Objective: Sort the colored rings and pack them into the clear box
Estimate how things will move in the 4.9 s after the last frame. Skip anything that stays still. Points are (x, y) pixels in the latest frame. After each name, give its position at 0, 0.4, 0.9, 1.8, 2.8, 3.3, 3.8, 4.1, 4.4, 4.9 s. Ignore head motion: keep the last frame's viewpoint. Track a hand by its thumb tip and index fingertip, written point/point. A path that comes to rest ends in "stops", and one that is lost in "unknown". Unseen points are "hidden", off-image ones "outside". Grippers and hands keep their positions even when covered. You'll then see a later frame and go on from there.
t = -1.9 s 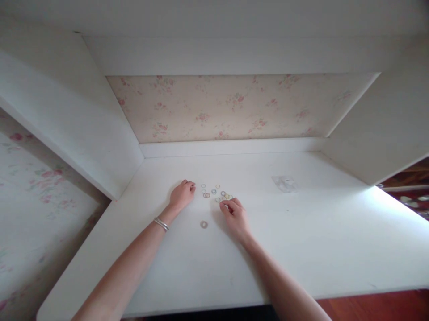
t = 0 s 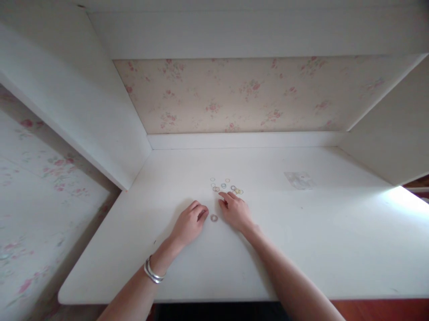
pink ring: (217, 189) (218, 192) (223, 193) (213, 219) stops
yellow ring: hidden hidden hidden (236, 192) (236, 192) (237, 193) (239, 193) (240, 192) (236, 195) (225, 215)
right hand: (222, 201)/(218, 194) (220, 195)/(218, 195) (226, 192)/(222, 195) (216, 219)/(214, 223) (217, 218)/(213, 220) (235, 200)/(232, 198) (240, 194)/(237, 195) (242, 193)/(238, 193) (238, 197)/(234, 198) (231, 216)/(227, 219)

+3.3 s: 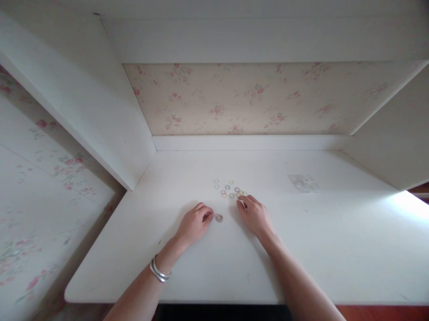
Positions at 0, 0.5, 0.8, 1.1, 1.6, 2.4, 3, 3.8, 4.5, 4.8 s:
pink ring: (224, 193) (224, 193) (224, 193) (224, 193) (224, 193) (223, 198) (222, 216) stops
yellow ring: (242, 194) (243, 195) (245, 194) (240, 196) (230, 216) (229, 217) hidden hidden hidden hidden
yellow ring: hidden hidden hidden hidden (245, 195) (245, 195) (245, 199) (229, 218) stops
left hand: (212, 214)/(214, 217) (212, 214)/(214, 217) (212, 213)/(214, 216) (212, 213)/(214, 215) (210, 208)/(213, 210) (223, 200)/(224, 203) (230, 216)/(232, 218) (214, 198)/(216, 199) (215, 200)/(217, 201) (215, 201)/(218, 202)
right hand: (240, 202)/(236, 200) (244, 196)/(241, 197) (247, 194)/(243, 194) (243, 199)/(239, 199) (236, 218)/(232, 220) (248, 202)/(243, 202) (248, 203)/(242, 203) (233, 220)/(228, 222) (247, 199)/(243, 200) (246, 201)/(241, 201)

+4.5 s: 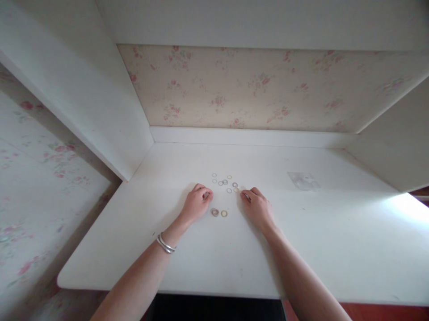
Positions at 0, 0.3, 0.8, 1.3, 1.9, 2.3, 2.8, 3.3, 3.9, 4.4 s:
yellow ring: (240, 191) (240, 193) (224, 213) (225, 212) (225, 212) hidden hidden hidden hidden hidden
yellow ring: (236, 190) (236, 190) (236, 190) (236, 190) (233, 193) (225, 213) stops
green ring: (246, 192) (246, 192) (246, 192) (246, 192) (246, 192) (246, 192) (246, 195) (244, 197) (233, 210) (233, 214)
left hand: (212, 194)/(214, 195) (211, 195)/(214, 196) (212, 195)/(214, 196) (234, 197)/(235, 198) (233, 197)/(234, 199) (228, 211)/(229, 215) (217, 198)/(217, 200) (214, 200)/(213, 201) (213, 201)/(213, 202) (214, 196)/(214, 196)
right hand: (244, 195)/(240, 195) (243, 196)/(239, 196) (227, 215)/(224, 216) (256, 190)/(252, 191) (256, 189)/(252, 191) (252, 191)/(247, 193) (249, 197)/(246, 194) (248, 198)/(244, 198) (235, 210)/(233, 215) (239, 206)/(236, 210)

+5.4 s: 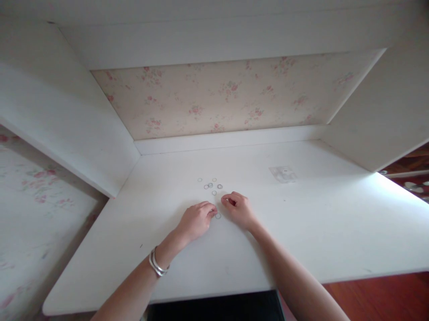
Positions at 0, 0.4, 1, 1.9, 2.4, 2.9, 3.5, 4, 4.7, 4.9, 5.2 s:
green ring: (200, 180) (200, 180) (200, 180) (200, 180) (200, 181) (218, 215) stops
blue ring: (210, 185) (210, 185) (210, 185) (210, 185) (210, 185) (210, 185) (210, 185) (210, 185) (211, 187) (218, 198) (225, 213)
left hand: (214, 211)/(217, 214) (217, 215)/(219, 218) (184, 198)/(186, 198) (188, 203)/(191, 204) (189, 204)/(193, 205) stops
right hand: (225, 200)/(222, 203) (225, 200)/(222, 203) (219, 212)/(217, 211) (203, 189)/(201, 188) (199, 182)/(200, 185) (220, 215)/(216, 216) (222, 213)/(218, 214) (219, 189)/(218, 187) (212, 188)/(210, 190) (219, 198)/(217, 199) (228, 214)/(224, 216)

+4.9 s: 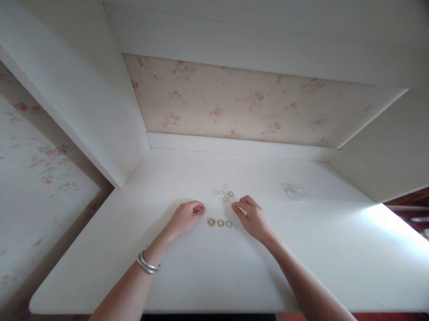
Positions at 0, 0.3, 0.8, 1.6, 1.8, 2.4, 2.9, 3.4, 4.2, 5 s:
blue ring: (232, 205) (238, 222) (241, 223) (241, 223) hidden hidden hidden hidden hidden hidden
blue ring: (226, 200) (226, 200) (226, 200) (236, 216) (238, 223) stops
blue ring: (231, 193) (231, 193) (231, 193) (231, 193) (231, 193) (231, 193) (231, 193) (230, 193) (230, 194) (238, 200)
left hand: (204, 209)/(207, 210) (205, 209)/(206, 211) (223, 204)/(223, 206) (239, 215)/(239, 218) (243, 223)/(242, 227) (230, 209)/(230, 210) (206, 207)/(206, 208) (205, 210)/(207, 211) stops
right hand: (235, 206)/(232, 206) (244, 224)/(238, 225) (248, 224)/(241, 224) (257, 213)/(250, 214) (257, 214)/(250, 214) (256, 213)/(250, 213) (239, 198)/(234, 196) (233, 195)/(230, 197) (233, 195)/(232, 197) (241, 203)/(237, 206)

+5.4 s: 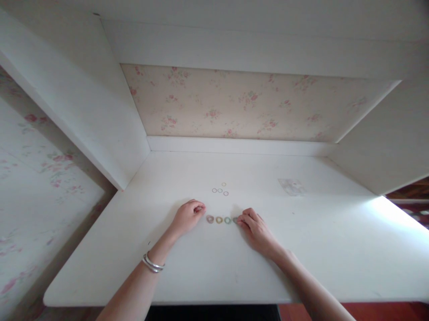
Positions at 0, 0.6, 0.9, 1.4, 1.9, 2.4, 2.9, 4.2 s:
blue ring: (220, 190) (220, 190) (220, 190) (224, 200) (236, 219) (236, 219) (236, 219) hidden
purple ring: (226, 193) (226, 193) (226, 193) (226, 193) (226, 193) (226, 193) (226, 194) (237, 220)
left hand: (204, 208)/(206, 210) (216, 201)/(217, 203) (222, 193)/(223, 193) (226, 202)/(226, 206) (238, 218)/(237, 223) (224, 205)/(225, 207) (206, 204)/(206, 206) (208, 202)/(208, 203)
right hand: (241, 222)/(237, 223) (250, 213)/(246, 215) (256, 208)/(251, 208) (256, 208)/(251, 204) (255, 208)/(251, 205) (253, 209)/(249, 205) (228, 196)/(225, 196) (241, 221)/(236, 223)

